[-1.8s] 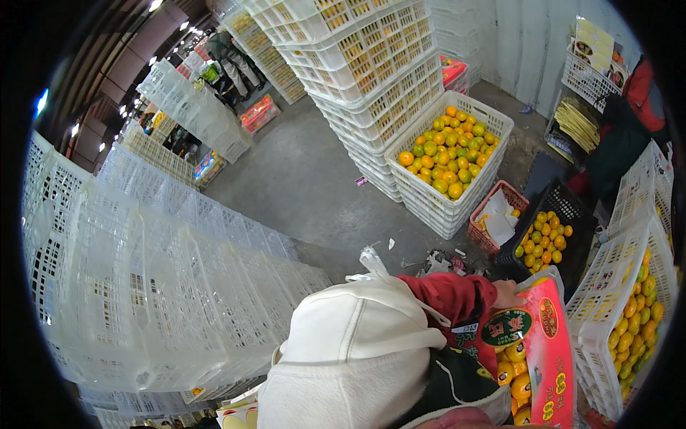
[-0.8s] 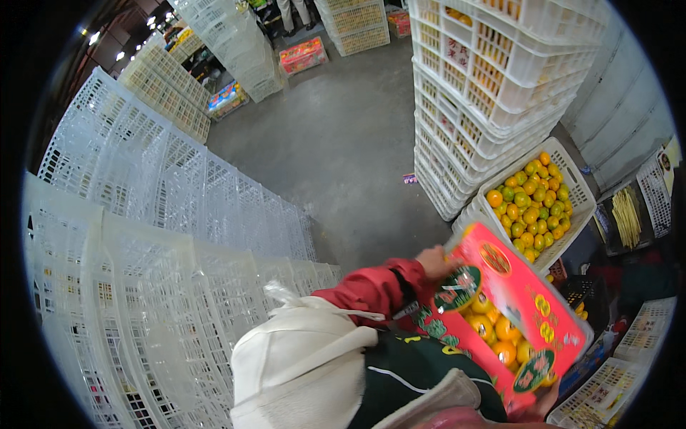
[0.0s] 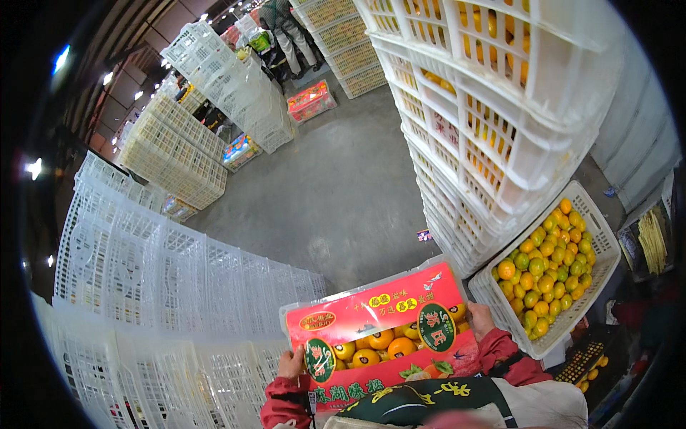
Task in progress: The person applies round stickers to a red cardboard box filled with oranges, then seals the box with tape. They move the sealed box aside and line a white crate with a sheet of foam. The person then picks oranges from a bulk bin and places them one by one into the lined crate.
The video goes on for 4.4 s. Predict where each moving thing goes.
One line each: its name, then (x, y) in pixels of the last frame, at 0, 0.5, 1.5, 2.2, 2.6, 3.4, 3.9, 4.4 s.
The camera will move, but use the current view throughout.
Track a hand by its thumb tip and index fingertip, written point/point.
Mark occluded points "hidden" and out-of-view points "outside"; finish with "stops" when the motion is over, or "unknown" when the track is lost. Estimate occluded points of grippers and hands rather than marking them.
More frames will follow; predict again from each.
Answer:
red box of oranges: (379, 338) (346, 297) (339, 276) (330, 284) (330, 284) (330, 284) (330, 284) hidden
left hand: (301, 345)/(299, 358) (305, 326)/(306, 338) (299, 320)/(308, 334) (329, 364)/(321, 367) (317, 408)/(318, 410) (347, 399)/(350, 402) outside outside
right hand: (469, 302)/(461, 308) (463, 254)/(453, 260) (453, 254)/(449, 264) (491, 299)/(496, 307) (502, 284)/(508, 289) (144, 176)/(136, 175) unknown

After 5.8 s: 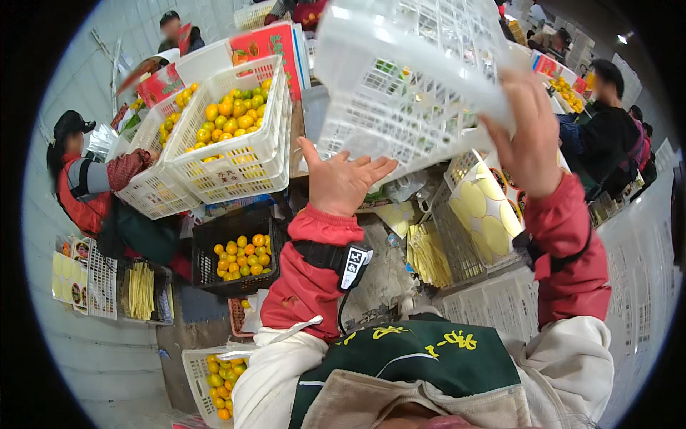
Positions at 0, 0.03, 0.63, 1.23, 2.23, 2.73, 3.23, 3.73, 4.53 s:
translucent white plastic crate: (413, 80) (408, 88) (360, 102) (360, 103) (348, 111) stops
left hand: (297, 134)/(355, 140) (302, 140)/(353, 149) (309, 117)/(313, 116) (309, 105)/(311, 107) (278, 102)/(274, 93) (289, 102)/(287, 94) stops
right hand: (506, 100)/(520, 69) (489, 120)/(501, 91) (424, 184)/(423, 172) (437, 139)/(435, 132) (303, 48)/(296, 31) (286, 47)/(279, 31) (289, 44)/(285, 27) (287, 43)/(281, 31) (287, 38)/(290, 37)

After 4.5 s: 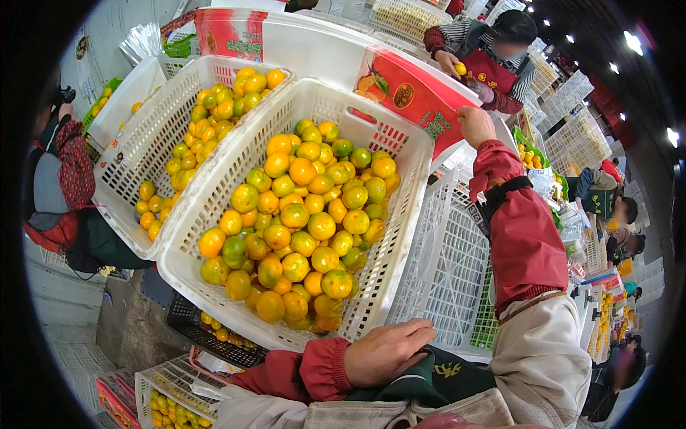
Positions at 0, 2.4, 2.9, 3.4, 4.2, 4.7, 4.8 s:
white foam sheet: (316, 45) (433, 132) (462, 254) (487, 269) (463, 274) (447, 277) (471, 278)
left hand: (423, 358)/(432, 338) (386, 295)/(390, 255) (405, 289)/(414, 269) (398, 311)/(392, 294) (402, 316)/(395, 303) (453, 286)/(451, 240) (444, 255)/(455, 219)
right hand: (458, 117)/(461, 117) (618, 278)/(623, 265) (576, 335)/(579, 323) (532, 310)/(533, 296) (429, 265)/(435, 249) (419, 268)/(429, 253) (421, 268)/(430, 254)

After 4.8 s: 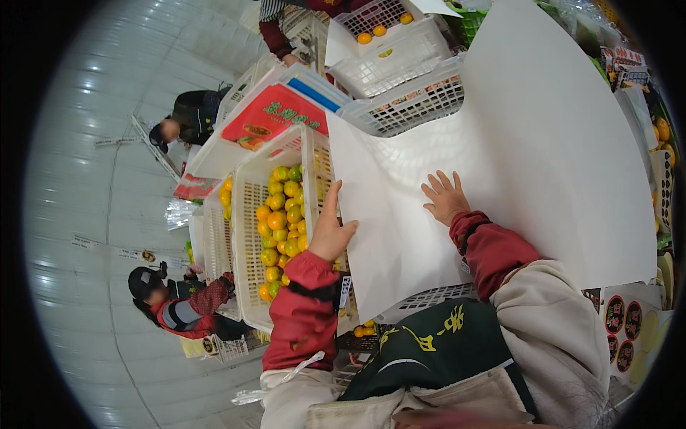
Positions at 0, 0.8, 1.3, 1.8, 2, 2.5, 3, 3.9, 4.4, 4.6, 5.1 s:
white foam sheet: (472, 188) (474, 189) (476, 189) (473, 193) (475, 194) (479, 200) (477, 206) (487, 175) (455, 176) (446, 182) (427, 191)
left hand: (352, 222)/(341, 182) (369, 213)/(353, 200) (363, 217)/(356, 192) (377, 227)/(371, 208) (379, 234)/(374, 217) (379, 222)/(372, 218) (377, 220)/(374, 221) (361, 214)/(359, 212) stops
right hand: (427, 205)/(425, 186) (424, 201)/(424, 182) (407, 205)/(402, 187) (399, 209)/(394, 191) (401, 207)/(396, 190) (427, 224)/(414, 200) (444, 242)/(423, 208) (384, 282)/(386, 266) unknown

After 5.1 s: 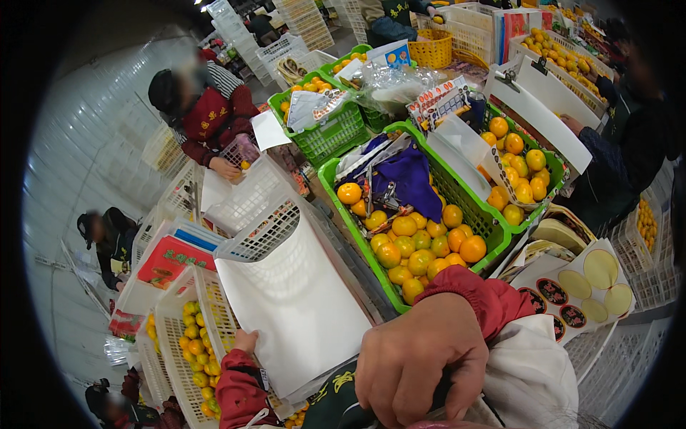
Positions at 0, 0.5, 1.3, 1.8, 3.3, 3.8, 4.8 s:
white foam sheet: (305, 295) (302, 308) (324, 290) (332, 281) (320, 291) (322, 264) (320, 290)
left hand: (257, 331)/(254, 328) (253, 333)/(250, 330) (261, 335)/(258, 332) (268, 329)/(260, 331) (271, 318)/(274, 314) (274, 315)/(277, 312) (267, 327)/(263, 327)
right hand: (480, 420)/(430, 423) (491, 416)/(435, 417) (369, 177)/(366, 170) (382, 190)/(378, 183) (209, 262)/(216, 239) (218, 259)/(223, 253) (330, 285)/(323, 273)

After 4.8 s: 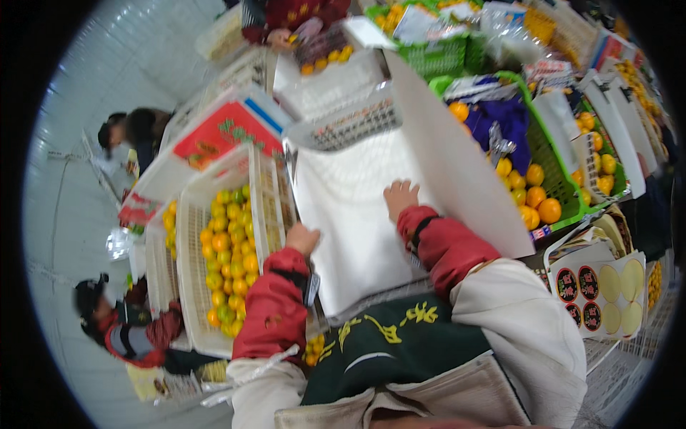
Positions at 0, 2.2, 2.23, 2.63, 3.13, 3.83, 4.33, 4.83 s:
white foam sheet: (386, 204) (391, 187) (390, 187) (386, 193) (379, 195) (372, 193) stops
metal clip: (498, 142) (498, 142) (498, 142) (498, 142) (498, 142) (498, 142) (494, 146) (486, 156)
left hand: (318, 230)/(310, 231) (431, 253)/(429, 208) (431, 254)/(429, 208) (433, 256)/(435, 209) (431, 257)/(436, 210) (441, 154)/(416, 146) (432, 161)/(410, 152) (431, 163)/(412, 156)
right hand: (395, 202)/(391, 187) (439, 166)/(439, 138) (441, 167)/(442, 137) (432, 185)/(443, 150) (436, 185)/(441, 144) (428, 185)/(443, 170) (504, 142)/(512, 145) (496, 146)/(502, 151)

